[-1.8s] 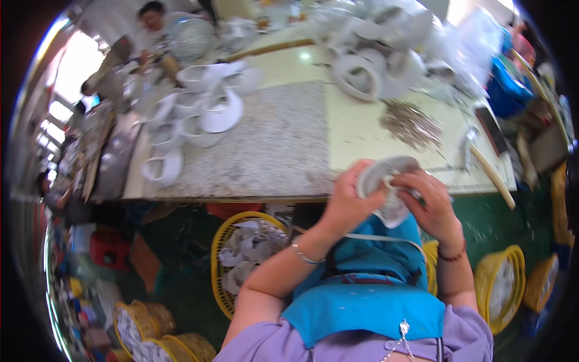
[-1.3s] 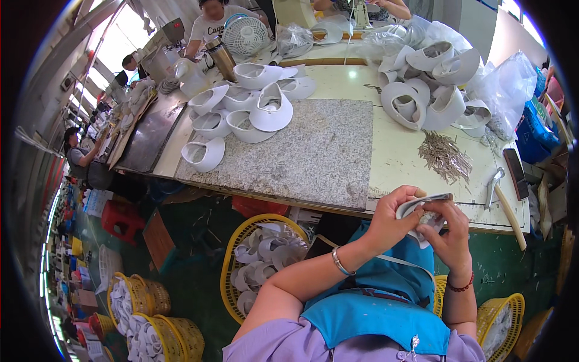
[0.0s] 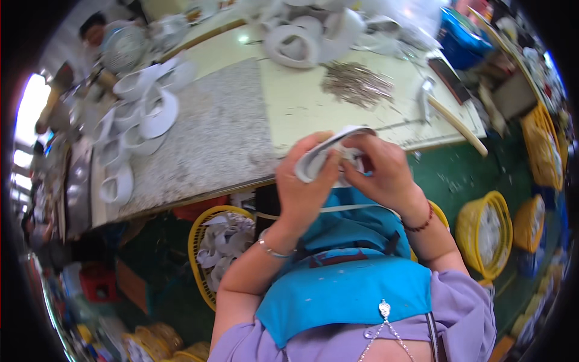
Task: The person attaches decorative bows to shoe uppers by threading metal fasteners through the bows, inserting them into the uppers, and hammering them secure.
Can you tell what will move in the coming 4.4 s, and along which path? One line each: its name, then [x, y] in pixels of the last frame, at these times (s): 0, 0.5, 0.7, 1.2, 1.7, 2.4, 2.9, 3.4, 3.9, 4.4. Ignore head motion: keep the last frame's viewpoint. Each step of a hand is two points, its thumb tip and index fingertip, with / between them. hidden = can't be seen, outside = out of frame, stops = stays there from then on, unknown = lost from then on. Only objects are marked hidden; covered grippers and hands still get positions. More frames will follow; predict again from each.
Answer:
white shoe upper: [329, 154] [352, 159] [338, 155] [338, 152] [333, 150] [346, 152] [344, 151] [350, 154] [349, 150] [355, 144]
white decorative bow: [351, 157] [355, 156] [357, 156] [365, 153] [373, 148] [379, 154] [381, 158] [374, 159] [368, 156] [369, 151]
left hand: [336, 156]/[326, 135] [346, 166]/[339, 147] [343, 159]/[334, 140] [315, 146]/[337, 138] [308, 142]/[336, 137] [322, 139]/[348, 147] [326, 146]/[347, 143] [341, 149]/[349, 138] [344, 156]/[347, 145] [343, 170]/[346, 147]
right hand: [344, 165]/[347, 147] [354, 175]/[353, 161] [347, 165]/[350, 152] [357, 154]/[364, 144] [366, 154]/[365, 144] [373, 156]/[379, 139] [382, 166]/[382, 145] [364, 163]/[369, 149] [358, 156]/[365, 145] [358, 149]/[368, 139]

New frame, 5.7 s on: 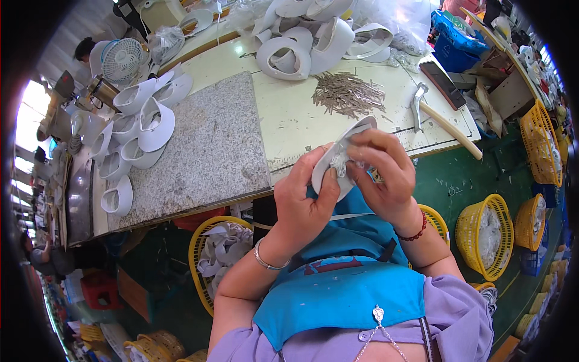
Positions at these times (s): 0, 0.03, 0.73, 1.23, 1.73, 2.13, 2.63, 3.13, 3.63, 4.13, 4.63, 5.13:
white shoe upper: [339, 156] [340, 155] [342, 155] [350, 157] [346, 169] [345, 165] [227, 166] [238, 161] [240, 157] stops
hammer with wooden handle: [438, 119] [438, 119] [438, 119] [438, 119] [438, 119] [438, 119] [436, 116] [375, 116] [280, 147] [282, 150] [284, 152] [279, 157]
left hand: [333, 174]/[329, 147] [333, 173]/[328, 147] [332, 165]/[335, 156] [337, 168]/[341, 141] [342, 177]/[343, 146] [335, 174]/[339, 149] [237, 189]/[239, 170] [241, 200]/[240, 178] [250, 195]/[242, 173] [252, 195]/[246, 170] [250, 195]/[249, 166] [246, 190]/[245, 165]
right hand: [350, 164]/[351, 150] [350, 165]/[352, 151] [352, 163]/[354, 156] [360, 164]/[362, 152] [357, 163]/[359, 139] [354, 165]/[357, 151] [431, 119]/[433, 106] [362, 118]/[355, 111] [282, 160]/[290, 153] [284, 161]/[293, 157] [284, 161]/[289, 155] [281, 165]/[284, 156]

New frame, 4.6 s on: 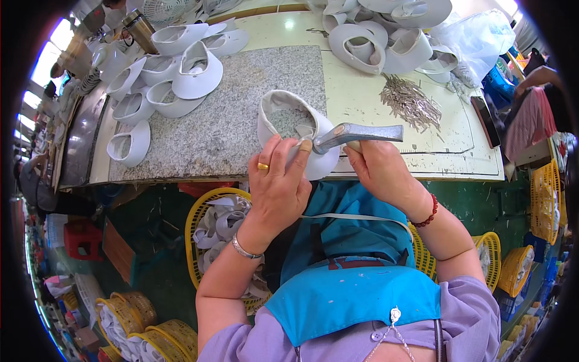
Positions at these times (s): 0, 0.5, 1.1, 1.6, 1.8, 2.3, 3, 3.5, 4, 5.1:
white shoe upper: [298, 132] [297, 130] [298, 130] [299, 131] [300, 131] [298, 130] [297, 131] [297, 129] [176, 74] [159, 97]
hammer with wooden handle: [357, 141] [357, 145] [359, 144] [364, 143] [364, 142] [363, 138] [357, 137] [338, 129] [472, 145] [487, 151]
white shoe upper: [356, 49] [356, 49] [356, 49] [356, 49] [356, 49] [356, 49] [356, 49] [356, 49] [356, 49] [361, 38]
left hand: [297, 175]/[306, 145] [294, 169]/[301, 142] [295, 170]/[301, 142] [292, 167]/[300, 140] [294, 168]/[308, 137] [290, 166]/[302, 141] [294, 159]/[276, 115] [299, 159]/[293, 119] [207, 92]/[201, 69] [363, 72]/[357, 61]
right hand: [346, 150]/[349, 145] [342, 152]/[346, 145] [342, 152]/[343, 145] [340, 148]/[340, 144] [340, 149]/[346, 148] [342, 146]/[351, 144] [333, 135]/[330, 127] [341, 143]/[343, 140] [456, 145]/[456, 134] [457, 143]/[460, 136]

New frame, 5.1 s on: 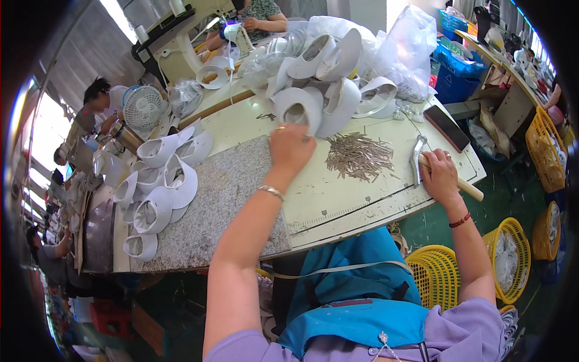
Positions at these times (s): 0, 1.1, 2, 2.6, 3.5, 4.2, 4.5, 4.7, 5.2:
white shoe upper: [297, 110] [256, 197] stops
white decorative bow: hidden hidden [398, 150] [337, 194] [335, 196] [329, 196] [328, 198] [328, 200] [326, 203]
thin metal fastener: hidden hidden hidden hidden [366, 157] [339, 199] [339, 201] [339, 202] [337, 205]
left hand: [310, 141]/[303, 132] [323, 224]/[329, 206] [345, 196]/[352, 188] [330, 196]/[339, 188] [329, 197]/[337, 188] [325, 199]/[332, 192] [324, 201]/[330, 193] [324, 203]/[330, 194] [325, 206]/[333, 197]
right hand: [423, 165]/[424, 156] [411, 120]/[406, 117] [387, 151]/[385, 146] [371, 159]/[374, 159] [369, 158]/[368, 155] [345, 203]/[343, 200] [346, 204]/[343, 200] [347, 205]/[343, 201] [342, 209]/[342, 205]

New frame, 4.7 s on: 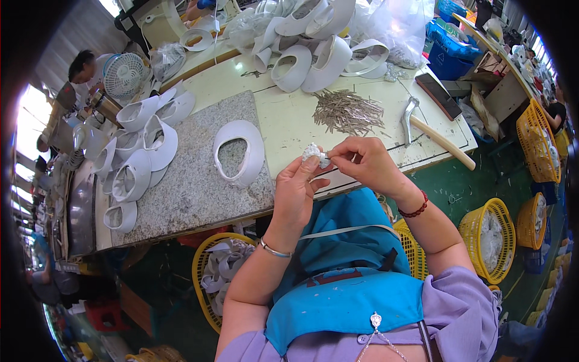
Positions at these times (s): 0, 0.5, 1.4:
white decorative bow: [316, 156] [314, 159] [321, 170]
left hand: [311, 159]/[318, 150] [312, 161]/[321, 153] [317, 166]/[325, 162]
right hand: [336, 160]/[332, 157] [331, 164]/[331, 160] [332, 167]/[336, 171]

